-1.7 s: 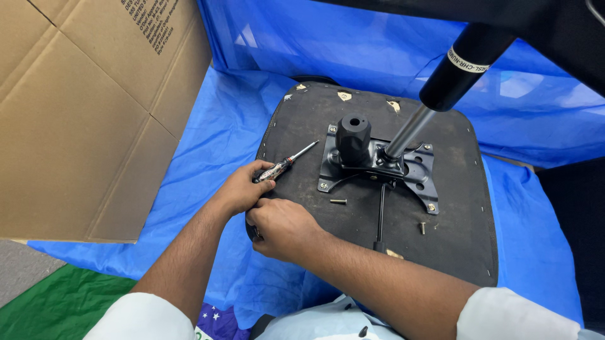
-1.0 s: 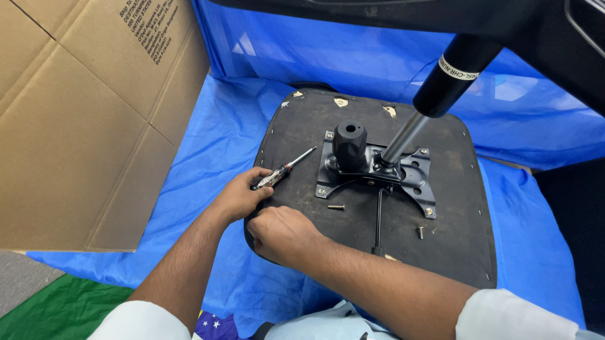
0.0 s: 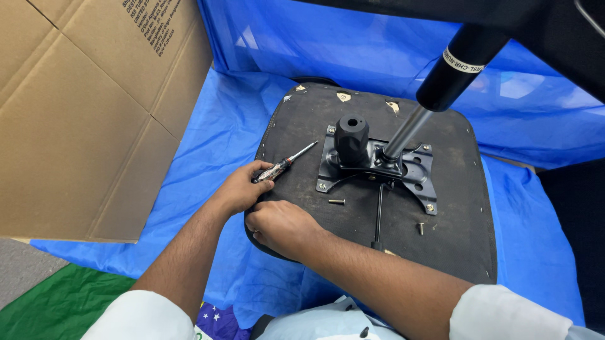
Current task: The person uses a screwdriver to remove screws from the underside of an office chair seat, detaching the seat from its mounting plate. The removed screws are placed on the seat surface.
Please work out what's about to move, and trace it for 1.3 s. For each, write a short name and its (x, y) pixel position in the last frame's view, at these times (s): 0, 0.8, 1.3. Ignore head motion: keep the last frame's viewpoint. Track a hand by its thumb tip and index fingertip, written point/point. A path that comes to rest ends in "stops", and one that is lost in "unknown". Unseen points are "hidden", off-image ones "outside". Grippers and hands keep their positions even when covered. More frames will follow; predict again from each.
right hand: (259, 235)/(258, 232) (262, 239)/(263, 244) (261, 237)/(261, 229)

